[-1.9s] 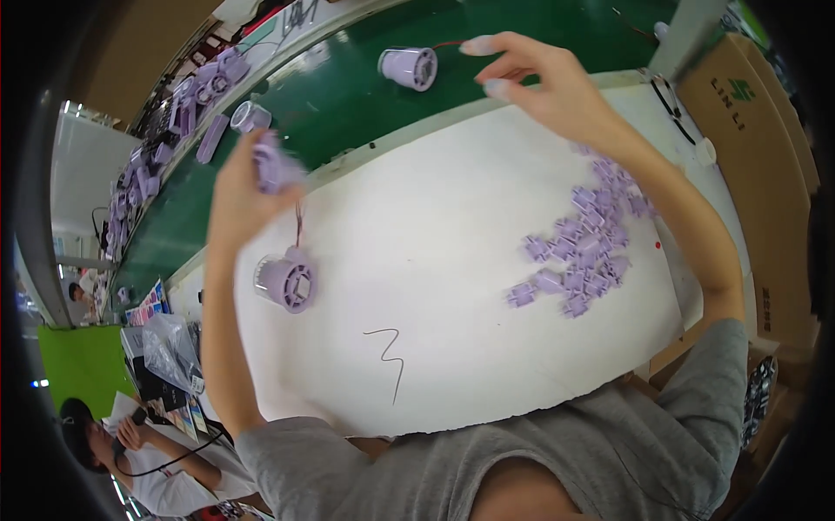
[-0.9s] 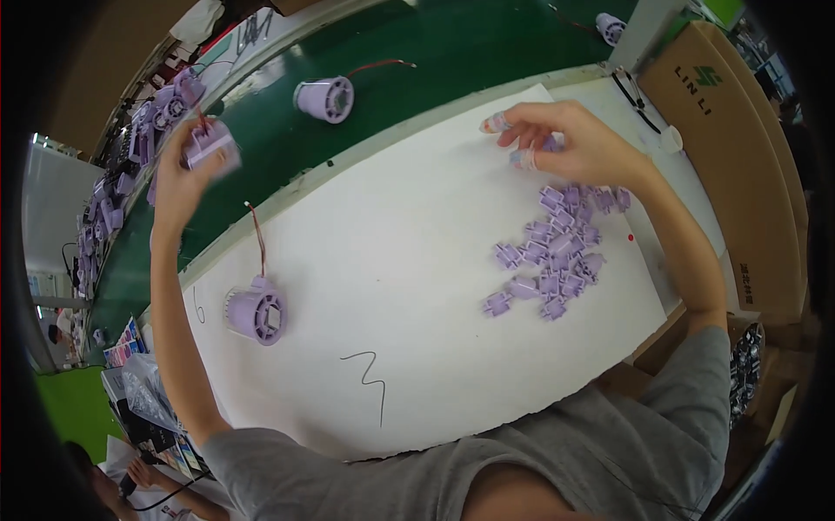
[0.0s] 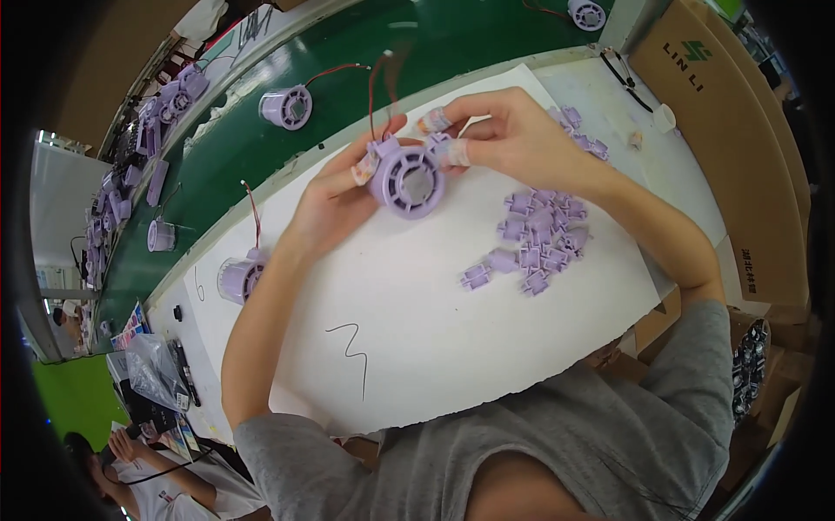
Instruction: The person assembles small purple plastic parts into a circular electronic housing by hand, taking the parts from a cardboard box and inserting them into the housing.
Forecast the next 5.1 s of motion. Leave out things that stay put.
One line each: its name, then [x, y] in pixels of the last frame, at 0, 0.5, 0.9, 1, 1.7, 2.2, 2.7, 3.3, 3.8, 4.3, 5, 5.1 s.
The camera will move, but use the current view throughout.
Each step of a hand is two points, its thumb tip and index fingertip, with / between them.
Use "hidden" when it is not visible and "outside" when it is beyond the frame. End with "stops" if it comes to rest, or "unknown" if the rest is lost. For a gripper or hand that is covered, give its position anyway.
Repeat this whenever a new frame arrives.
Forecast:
purple round housing with wires: [408, 180] [399, 169] [403, 171] [404, 170] [428, 160] [465, 177] [487, 171] [434, 219] stops
small purple plastic hinge piece: [440, 146] [420, 130] [344, 79] [349, 81] [373, 71] [468, 79] [433, 110] [441, 145] [430, 161] [426, 164] [416, 167] [416, 166]
left hand: [372, 161]/[403, 121] [364, 156]/[348, 96] [377, 150]/[389, 127] [375, 151]/[390, 128] [413, 154]/[458, 132] [419, 134]/[426, 126] [420, 139]/[422, 125] [404, 168]/[407, 161] [404, 168]/[414, 150] [396, 164]/[415, 143] [406, 182]/[405, 161] [408, 187]/[407, 162]
right hand: [452, 157]/[432, 141] [425, 136]/[412, 143] [348, 76]/[339, 68] [350, 84]/[342, 73] [377, 75]/[365, 54] [470, 88]/[462, 64] [446, 121]/[436, 111] [451, 147]/[439, 129] [442, 155]/[433, 140] [439, 163]/[430, 138] [459, 174]/[458, 168] [456, 170]/[460, 163]

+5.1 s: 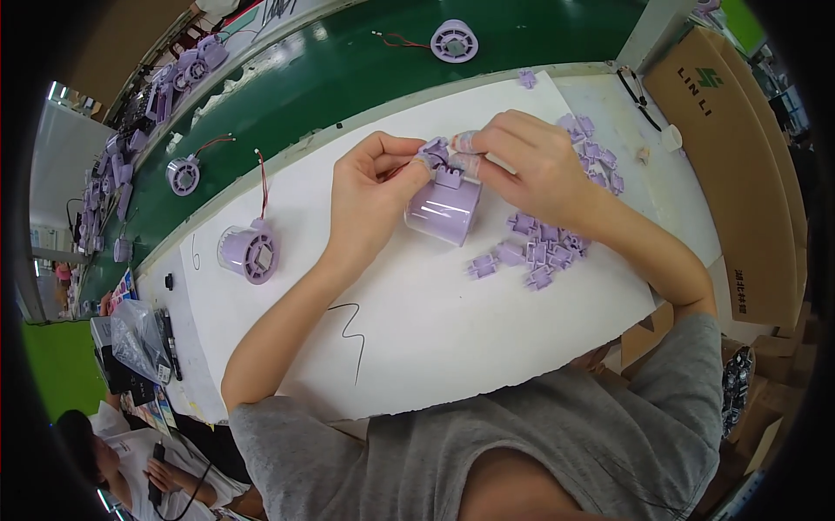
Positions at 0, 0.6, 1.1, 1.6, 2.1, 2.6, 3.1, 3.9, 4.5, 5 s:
purple round housing with wires: [444, 208] [427, 219] [427, 225] [440, 218] [443, 214] [430, 214] [436, 230] [444, 237] [437, 200] [444, 204]
purple round housing with wires: [183, 176] [183, 176] [183, 176] [151, 196] [162, 218] [190, 289] stops
small purple plastic hinge piece: [434, 152] [441, 165] [429, 173] [441, 166] [447, 162] [435, 160] [439, 173] [453, 186] [419, 157] [425, 153]
left hand: [425, 171]/[426, 148] [437, 163]/[441, 152] [413, 176]/[427, 148] [186, 173]/[158, 156] [169, 206]/[156, 218] [265, 226]/[277, 149] [417, 179]/[431, 162] [427, 188]/[443, 166] [410, 166]/[424, 153] [410, 165]/[418, 155]
right hand: [474, 159]/[479, 153] [471, 173]/[464, 161] [468, 167]/[466, 155] [491, 174]/[462, 134] [504, 171]/[478, 151] [489, 151]/[462, 141] [488, 170]/[467, 151] [465, 235]/[454, 217] [426, 136]/[416, 128] [464, 147]/[446, 135]

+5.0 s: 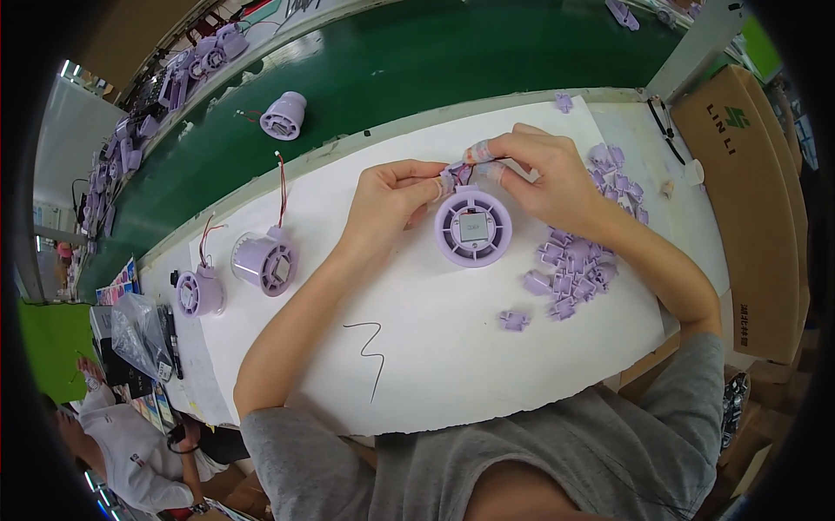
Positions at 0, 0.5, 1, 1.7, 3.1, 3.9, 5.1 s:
purple round housing with wires: [472, 227] [485, 232] [486, 230] [490, 224] [493, 233] [490, 256] [457, 243]
small purple plastic hinge piece: [457, 172] [461, 174] [462, 170] [458, 168] [474, 173] [474, 194] [441, 186]
left hand: [440, 184]/[448, 173] [444, 175]/[461, 171] [448, 174]/[464, 166] [447, 172]/[458, 163] [479, 282]/[452, 201] [454, 280]/[454, 207] [443, 252]/[440, 170]
right hand: [498, 170]/[481, 157] [492, 170]/[488, 155] [488, 184]/[485, 159] [497, 174]/[485, 143] [482, 170]/[466, 164] [498, 197]/[478, 174] [515, 157]/[490, 150]

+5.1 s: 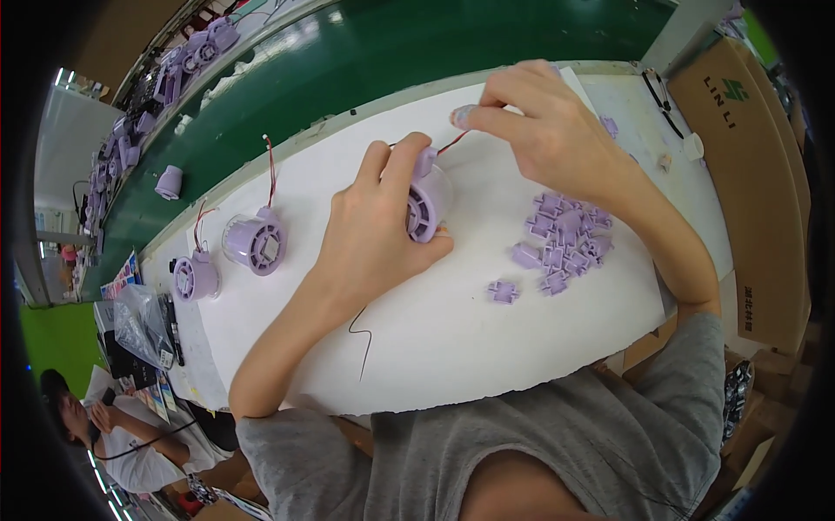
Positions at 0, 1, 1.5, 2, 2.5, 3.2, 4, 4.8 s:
purple round housing with wires: [425, 204] [187, 147] stops
purple round housing with wires: [254, 244] [254, 244] [259, 237] [448, 198] [473, 213] [481, 230] [492, 207] [490, 204]
small purple plastic hinge piece: hidden hidden hidden [569, 164] [505, 92] [481, 142] [473, 143] [482, 146]
left hand: [431, 225]/[425, 141] [162, 131]/[160, 150] [260, 271]/[255, 201] [468, 247]/[444, 163] [411, 148]/[444, 123] [459, 159]/[464, 150] [451, 141]/[458, 132] [441, 141]/[453, 133]
right hand: [502, 127]/[476, 120] [547, 110]/[514, 67] [607, 171]/[579, 161] [580, 172]/[547, 149] [519, 91]/[481, 68] [490, 142]/[457, 114] [492, 146]/[465, 105] [496, 150]/[481, 67]

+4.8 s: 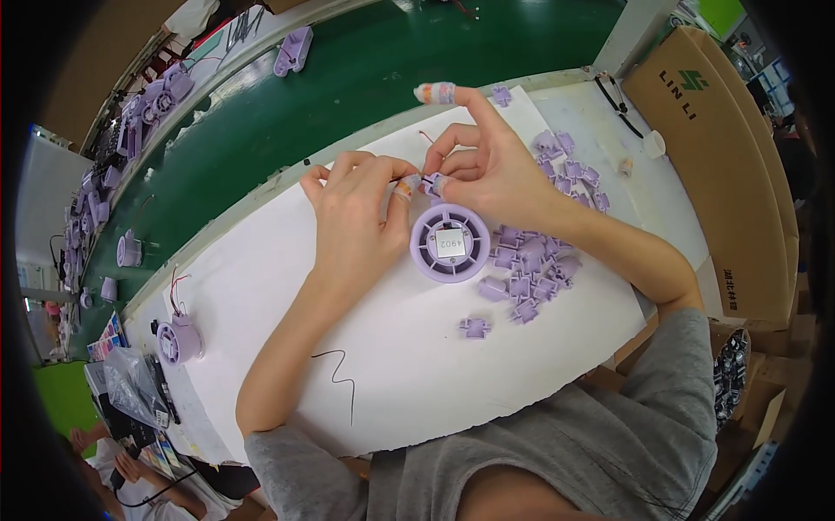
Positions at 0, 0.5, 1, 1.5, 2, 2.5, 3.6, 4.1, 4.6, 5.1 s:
purple round housing with wires: [449, 242] [449, 259] [441, 228] [434, 218] [435, 217] [449, 231] [458, 246] [459, 246] [461, 243] [450, 219]
small purple plastic hinge piece: [434, 185] [424, 191] [417, 154] [411, 156] [409, 153] [413, 165] [427, 173] [434, 177] [456, 173] [449, 154]
left hand: [393, 186]/[403, 176] [400, 203]/[422, 171] [397, 172]/[403, 152] [392, 170]/[401, 157] [392, 163]/[400, 153] [396, 168]/[412, 161] [426, 179]/[434, 172] [429, 187]/[394, 123] [478, 279]/[446, 213] [448, 251]/[436, 174]
right hand: [449, 187]/[425, 103] [451, 183]/[377, 133] [468, 176]/[413, 143] [481, 179]/[444, 163] [485, 196]/[463, 188] [457, 164]/[452, 157] [459, 161]/[440, 152] [446, 180]/[427, 173] [456, 169]/[444, 173] [465, 158]/[436, 141]

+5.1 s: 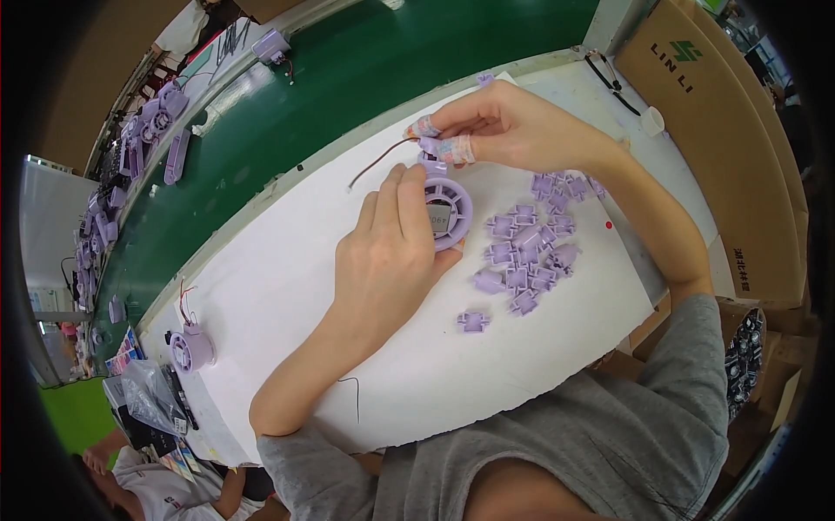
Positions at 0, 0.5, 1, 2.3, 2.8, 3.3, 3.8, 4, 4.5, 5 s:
purple round housing with wires: [440, 214] [449, 218] [432, 227] [194, 164] [159, 236] stops
purple round housing with wires: [270, 47] [270, 47] [270, 47] [270, 47] [201, 101] [205, 121] [382, 228] [403, 222] [474, 160] [465, 199]
small purple plastic hinge piece: [432, 148] [438, 158] [432, 167] hidden hidden hidden hidden hidden hidden hidden
left hand: [442, 246]/[420, 170] [445, 246]/[432, 172] [435, 242]/[417, 134] [229, 173]/[212, 139] [235, 123]/[217, 129] [200, 108]/[197, 125] [292, 62]/[341, 96] [375, 60]/[396, 115] [333, 136]/[345, 130] [392, 188]/[413, 164]
right hand: [447, 151]/[419, 136] [463, 152]/[426, 141] [455, 166]/[439, 163] [457, 88]/[432, 57] [459, 129]/[431, 110] [450, 114]/[431, 104] [429, 246]/[379, 165] [435, 253]/[385, 191] [451, 192]/[430, 121] [505, 74]/[497, 60]

